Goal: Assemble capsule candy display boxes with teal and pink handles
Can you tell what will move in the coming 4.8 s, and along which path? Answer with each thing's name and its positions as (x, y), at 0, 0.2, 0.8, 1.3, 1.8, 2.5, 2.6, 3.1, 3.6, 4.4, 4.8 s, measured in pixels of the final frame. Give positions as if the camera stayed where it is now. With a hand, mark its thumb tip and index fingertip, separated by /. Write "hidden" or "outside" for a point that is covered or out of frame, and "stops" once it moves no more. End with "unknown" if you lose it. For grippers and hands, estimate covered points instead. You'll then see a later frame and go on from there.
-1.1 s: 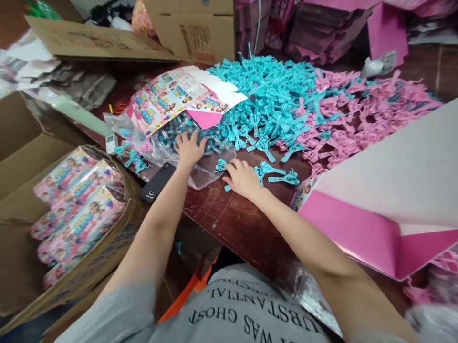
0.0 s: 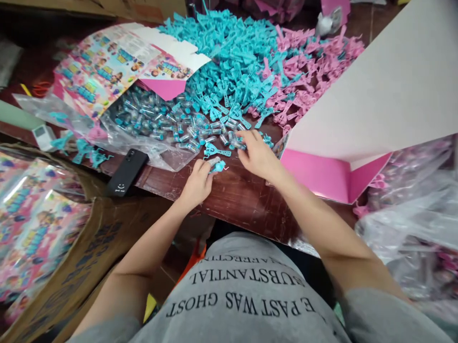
teal plastic handle: (217, 166) (198, 169) (217, 190) (218, 187) (209, 175) (229, 180) (234, 181) (281, 176) (303, 145) (294, 147) (295, 143)
teal plastic handle: (215, 151) (215, 151) (215, 151) (215, 151) (215, 151) (215, 151) (215, 151) (215, 151) (215, 151) (215, 151) (202, 155)
clear capsule with teal cap: (240, 143) (244, 160) (224, 182) (226, 183) (210, 164) (237, 168) (246, 175) (295, 173) (312, 142) (294, 140) (303, 137)
clear capsule with teal cap: hidden hidden hidden hidden (221, 135) (242, 181) (249, 181) (297, 179) (318, 144) hidden hidden
left hand: (209, 172)/(215, 168) (199, 173)/(197, 175) (216, 188)/(215, 192) (217, 189)/(222, 188) (211, 177)/(209, 178) (235, 184)/(230, 183) (238, 186)/(233, 186) (282, 185)/(273, 159) (292, 193)/(305, 186) (298, 193)/(304, 187) (221, 166)/(215, 157)
right hand: (240, 150)/(233, 136) (239, 164)/(234, 150) (224, 187)/(220, 178) (221, 189)/(223, 183) (219, 139)/(221, 132) (243, 177)/(242, 184) (250, 172)/(252, 189) (290, 186)/(282, 170) (304, 146)/(293, 143) (293, 151)/(290, 141) (219, 141)/(212, 137)

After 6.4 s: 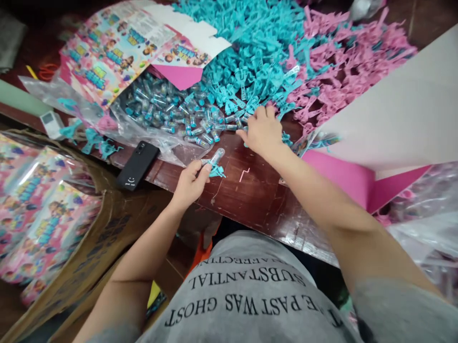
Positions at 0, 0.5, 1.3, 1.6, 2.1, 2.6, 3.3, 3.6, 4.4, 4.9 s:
teal plastic handle: (214, 169) (234, 170) (296, 179) (314, 185) (322, 155) (322, 149) stops
teal plastic handle: (261, 142) (261, 142) (261, 142) (261, 142) (261, 142) (261, 142) (225, 161) (215, 177) (219, 186) (222, 191)
teal plastic handle: hidden hidden (272, 134) (272, 134) (272, 134) (272, 134) (256, 145) (254, 151) stops
clear capsule with teal cap: (218, 156) (239, 156) (318, 173) (336, 182) (331, 154) (321, 144) (331, 143) stops
clear capsule with teal cap: (243, 128) (252, 168) (315, 183) (336, 189) (338, 158) hidden hidden hidden hidden hidden
clear capsule with teal cap: hidden hidden hidden hidden hidden hidden hidden (243, 120) (226, 177) (224, 188)
left hand: (211, 165)/(208, 177) (243, 174)/(237, 173) (295, 185)/(293, 158) (317, 193)/(313, 161) (297, 189)/(304, 189) (295, 167)/(293, 160) (233, 153)/(222, 152) (220, 175)/(207, 171) (217, 180)/(219, 177) (214, 197)/(217, 193)
right hand: (228, 126)/(240, 127) (252, 173)/(247, 166) (307, 190)/(303, 165) (329, 197)/(318, 182) (323, 160)/(320, 155) (321, 150)/(322, 144) (270, 140)/(263, 136) (247, 129)/(242, 119) (227, 183)/(223, 173) (216, 179)/(231, 191)

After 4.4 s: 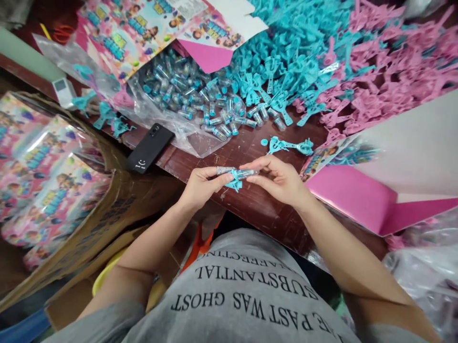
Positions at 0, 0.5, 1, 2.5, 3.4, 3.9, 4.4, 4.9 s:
teal plastic handle: (234, 181) (235, 187) (227, 171) (302, 195) (338, 165) stops
teal plastic handle: (278, 145) (278, 145) (278, 145) (278, 145) (278, 145) (277, 142) (255, 154) (227, 170)
clear capsule with teal cap: (246, 173) (240, 184) (232, 159) (332, 194) (347, 160) (346, 160) (347, 164) (352, 161)
clear capsule with teal cap: hidden hidden (254, 115) (332, 207) (351, 167) hidden hidden hidden
left hand: (236, 175)/(236, 172) (229, 192)/(232, 188) (235, 176)/(225, 173) (307, 204)/(301, 193) (292, 188)/(305, 175) (271, 147)/(277, 133) unknown
right hand: (247, 180)/(244, 168) (234, 173)/(246, 188) (257, 126)/(251, 120) (330, 219)/(319, 193) (339, 170)/(345, 172) (339, 168)/(337, 168) (340, 170)/(338, 169) (344, 168)/(351, 158)

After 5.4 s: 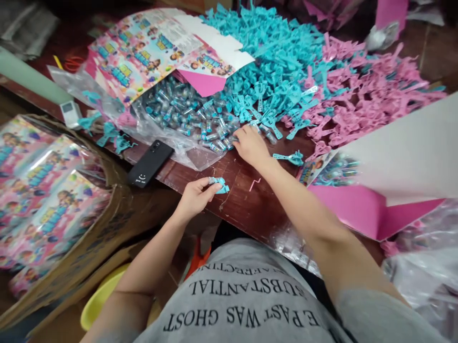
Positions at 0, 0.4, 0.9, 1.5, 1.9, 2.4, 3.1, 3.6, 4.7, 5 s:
teal plastic handle: (220, 186) (222, 188) (224, 185) (214, 184) (222, 189) (218, 181) (239, 193) (280, 205) (334, 190) (329, 191)
teal plastic handle: (293, 158) (293, 158) (293, 158) (293, 158) (293, 158) (293, 158) (293, 158) (293, 158) (289, 159) (252, 178)
clear capsule with teal cap: (233, 139) (235, 181) (236, 184) (227, 178) (230, 182) (222, 171) (245, 184) (289, 197) (335, 189) (334, 189)
clear capsule with teal cap: hidden hidden hidden hidden hidden (230, 141) (252, 196) (297, 216) hidden hidden
left hand: (222, 183)/(218, 192) (226, 186)/(217, 199) (224, 190)/(230, 187) (216, 186)/(216, 190) (224, 188)/(224, 193) (225, 187)/(219, 184) (245, 199)/(239, 195) (288, 220)/(284, 206) (282, 164)/(287, 162) (249, 184)/(252, 178)
right hand: (234, 143)/(230, 136) (234, 185)/(229, 178) (233, 188)/(232, 182) (228, 150)/(232, 142) (228, 174)/(223, 158) (230, 145)/(230, 137) (254, 190)/(253, 198) (313, 222)/(303, 207) (341, 192)/(334, 187) (331, 192)/(330, 192)

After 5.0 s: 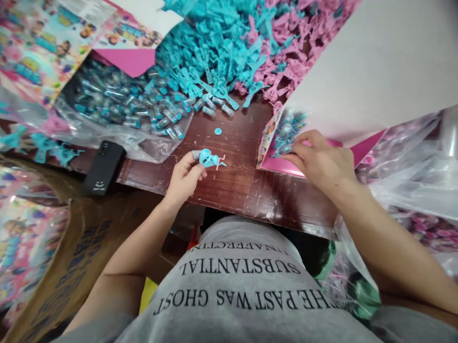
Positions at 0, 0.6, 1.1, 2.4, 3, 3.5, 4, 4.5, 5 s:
teal plastic handle: (208, 158) (174, 173) (175, 175) (189, 169) (243, 180) (286, 166) (274, 165) (278, 160) (281, 178)
clear capsule with teal cap: (288, 148) (298, 145) (298, 145) (298, 145) (298, 145) (298, 145) hidden hidden hidden
clear capsule with teal cap: hidden (176, 131) (178, 163) (195, 157) (258, 177) (296, 166) (278, 164) (283, 159) (295, 185)
clear capsule with teal cap: hidden hidden hidden (200, 171) (262, 183) (306, 171) hidden hidden (288, 189)
left hand: (205, 165)/(207, 158) (169, 172)/(175, 176) (169, 171)/(174, 181) (196, 174)/(194, 172) (245, 184)/(240, 158) (268, 167)/(265, 140) (247, 142)/(255, 120) (232, 90)/(230, 88) unknown
right hand: (280, 151)/(284, 152) (175, 134)/(176, 120) (171, 169)/(172, 162) (204, 173)/(199, 168) (254, 188)/(247, 172) (287, 168)/(286, 161) (272, 166)/(276, 159) (277, 165)/(286, 156) (205, 121)/(207, 114)

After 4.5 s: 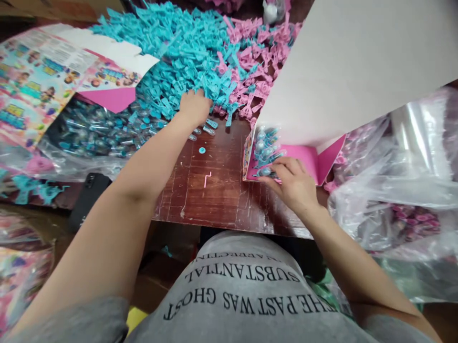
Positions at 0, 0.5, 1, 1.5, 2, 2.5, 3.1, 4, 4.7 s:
teal plastic handle: (262, 173) (267, 190) (267, 190) (267, 190) (267, 190) (267, 190) (267, 190) hidden hidden
teal plastic handle: hidden hidden (155, 186) (155, 192) (156, 196) (131, 193) (145, 189) (270, 173) (292, 133)
clear capsule with teal cap: (266, 171) (280, 196) (280, 196) (280, 196) (280, 196) (280, 196) (280, 196) hidden hidden
clear capsule with teal cap: hidden hidden (191, 152) (171, 180) (170, 186) (138, 177) (156, 167) (298, 162) (302, 132)
clear capsule with teal cap: hidden hidden hidden hidden hidden (150, 154) (170, 178) (299, 189) (305, 138)
right hand: (261, 179)/(268, 169) (191, 144)/(193, 136) (188, 153)/(187, 148) (172, 186)/(166, 182) (166, 185)/(167, 186) (151, 161)/(147, 157) (165, 186)/(164, 173) (308, 203)/(318, 154) (292, 140)/(294, 132)

